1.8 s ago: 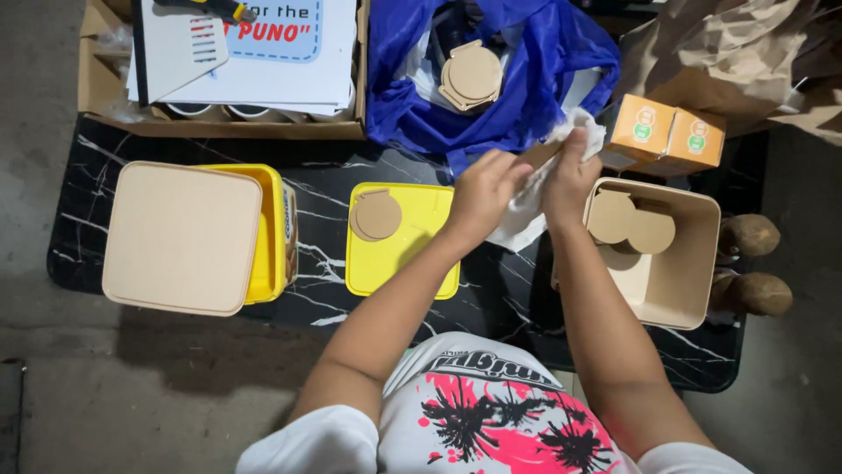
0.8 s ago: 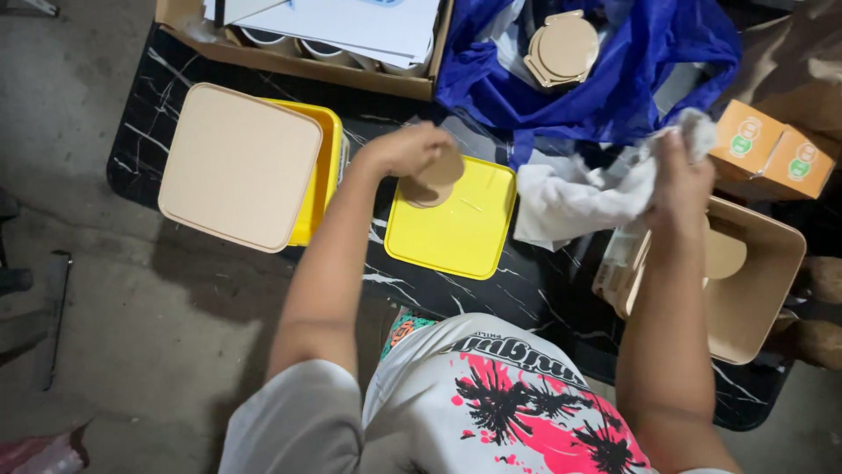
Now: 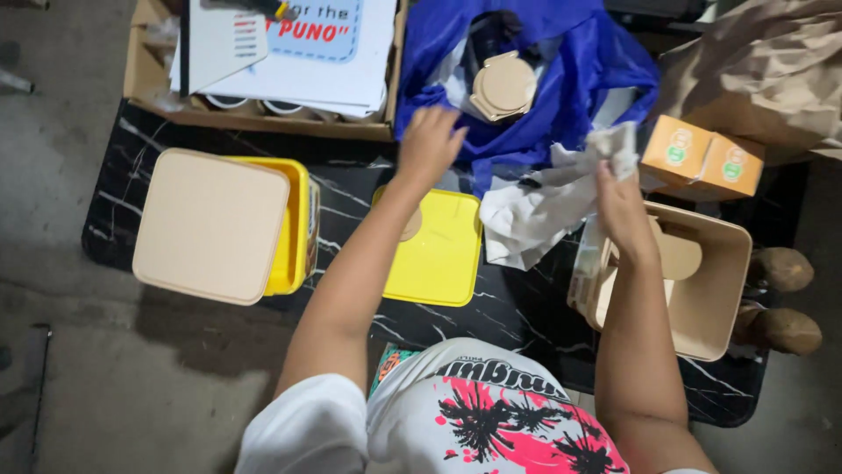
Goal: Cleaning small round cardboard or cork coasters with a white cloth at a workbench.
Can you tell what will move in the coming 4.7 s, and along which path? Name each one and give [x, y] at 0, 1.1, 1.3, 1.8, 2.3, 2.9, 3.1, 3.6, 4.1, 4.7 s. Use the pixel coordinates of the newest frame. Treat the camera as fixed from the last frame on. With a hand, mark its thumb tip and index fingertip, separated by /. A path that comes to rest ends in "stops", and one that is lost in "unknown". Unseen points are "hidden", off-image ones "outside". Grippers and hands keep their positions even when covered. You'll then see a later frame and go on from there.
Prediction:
white cloth: [550, 200] [556, 199] [580, 187] [556, 168] [557, 169] [551, 174] [538, 202] [526, 182] [508, 200] [532, 159]
round brown coaster: [507, 83] [492, 65] [494, 57] hidden hidden [539, 158] [541, 161] [521, 153] [497, 143] [473, 151]
left hand: [464, 132]/[456, 115] [476, 79]/[472, 64] [470, 66]/[465, 56] [535, 178]/[533, 161] [539, 179]/[540, 164] [528, 177]/[527, 168] [524, 175]/[526, 164] [501, 154]/[527, 147] [464, 127]/[508, 116] [513, 163]/[535, 160]
right hand: [609, 161]/[598, 166] [623, 173]/[607, 178] [668, 172]/[640, 153] [558, 149]/[534, 163] [568, 139]/[552, 150] [550, 163]/[528, 171] [584, 148]/[563, 152] [521, 172]/[536, 140] [517, 196]/[518, 158] [537, 161]/[519, 165]

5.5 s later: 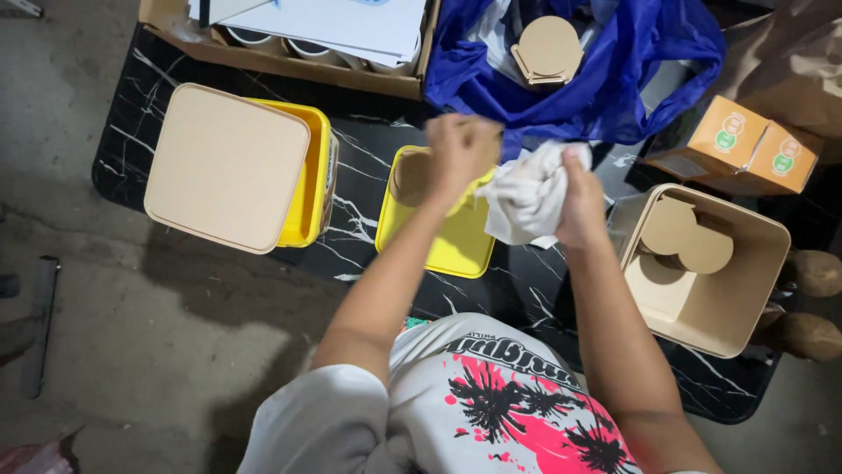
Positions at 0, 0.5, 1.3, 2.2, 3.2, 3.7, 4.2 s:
white cloth: [529, 191] [583, 180] [601, 174] [593, 174] [629, 147] [607, 179] [585, 179]
round brown coaster: [482, 142] [430, 180] stops
round brown coaster: [550, 46] [550, 46] [527, 49] [608, 152] [607, 152] [607, 151] [602, 135]
left hand: [484, 129]/[463, 119] [427, 165]/[414, 149] [499, 62]/[494, 70] [586, 167]/[574, 164] [599, 161]/[609, 140] [597, 147]/[600, 144] [571, 136]/[580, 124]
right hand: [567, 153]/[539, 157] [681, 137]/[642, 126] [712, 154]/[675, 130] [638, 133]/[595, 143] [621, 147]/[640, 133] [640, 131]/[622, 134] [637, 143]/[599, 138]

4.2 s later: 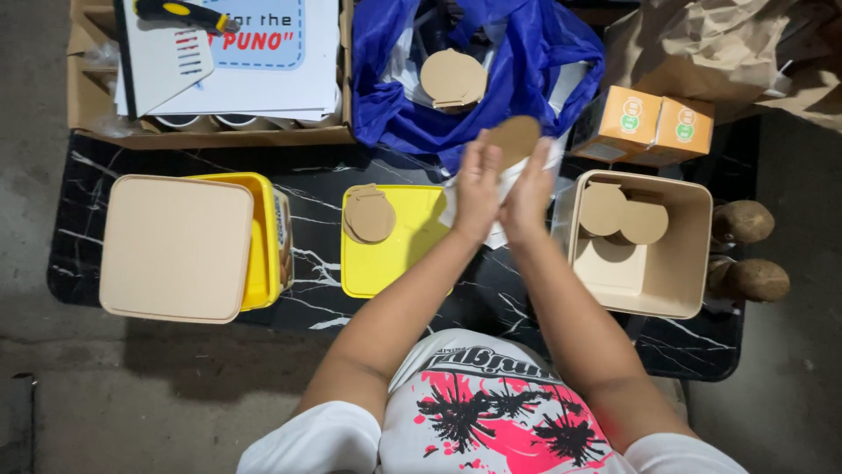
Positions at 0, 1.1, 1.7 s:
white cloth: [513, 182] [517, 150] [499, 188]
round brown coaster: [510, 141] hidden [442, 180]
left hand: [486, 147]/[494, 134] [493, 172]/[495, 152] [428, 182]/[427, 169]
right hand: [548, 140]/[517, 142] [515, 150]/[501, 156] [509, 142]/[509, 166]

